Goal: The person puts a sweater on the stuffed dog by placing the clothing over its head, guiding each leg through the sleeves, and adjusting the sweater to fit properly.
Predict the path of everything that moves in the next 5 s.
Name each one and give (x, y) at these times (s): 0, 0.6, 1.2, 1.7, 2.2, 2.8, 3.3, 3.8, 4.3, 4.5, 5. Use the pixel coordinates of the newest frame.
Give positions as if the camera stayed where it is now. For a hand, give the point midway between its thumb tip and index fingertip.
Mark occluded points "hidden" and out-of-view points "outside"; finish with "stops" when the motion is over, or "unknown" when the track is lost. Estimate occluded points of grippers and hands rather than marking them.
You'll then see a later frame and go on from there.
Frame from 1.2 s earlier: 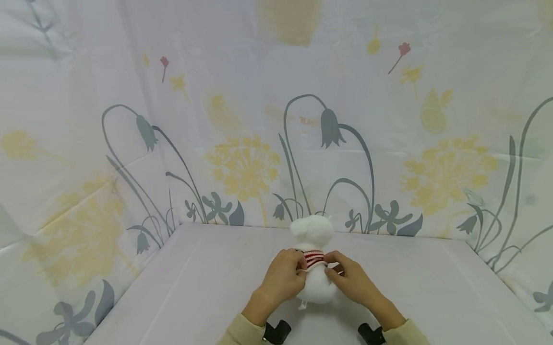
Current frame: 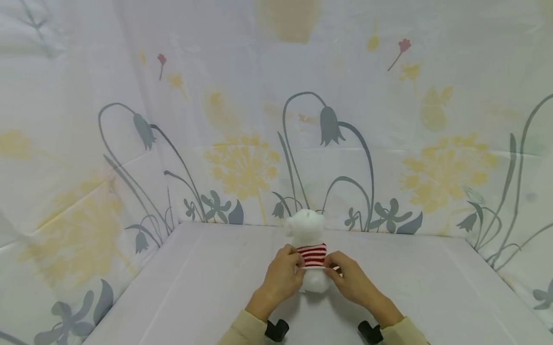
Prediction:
white stuffed dog: (310, 251) (310, 253) (309, 251) (311, 254) (311, 256) (314, 256) (313, 255) (317, 258) (321, 256) stops
red and white striped sweater: (313, 256) (313, 263) (310, 259) (316, 263) (319, 264) (325, 265) (325, 264) (325, 270) (325, 273) stops
left hand: (305, 269) (305, 283) (303, 267) (313, 275) (300, 249) (305, 249) (300, 238) (309, 250) (300, 246) (308, 246) (315, 252)
right hand: (326, 268) (330, 279) (318, 267) (329, 263) (328, 257) (333, 257) (322, 249) (329, 246) (338, 244) (333, 248) (334, 247)

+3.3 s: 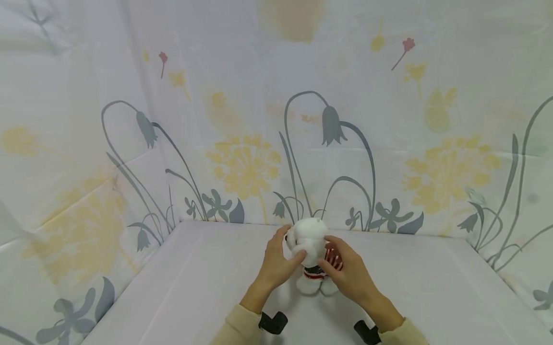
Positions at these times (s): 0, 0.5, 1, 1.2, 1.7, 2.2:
red and white striped sweater: (326, 264) (326, 270) (326, 272) (321, 273) stops
left hand: (301, 238) (310, 249) (302, 246) (309, 245) (316, 251) (312, 249)
right hand: (323, 249) (330, 245) (339, 244) (334, 248) stops

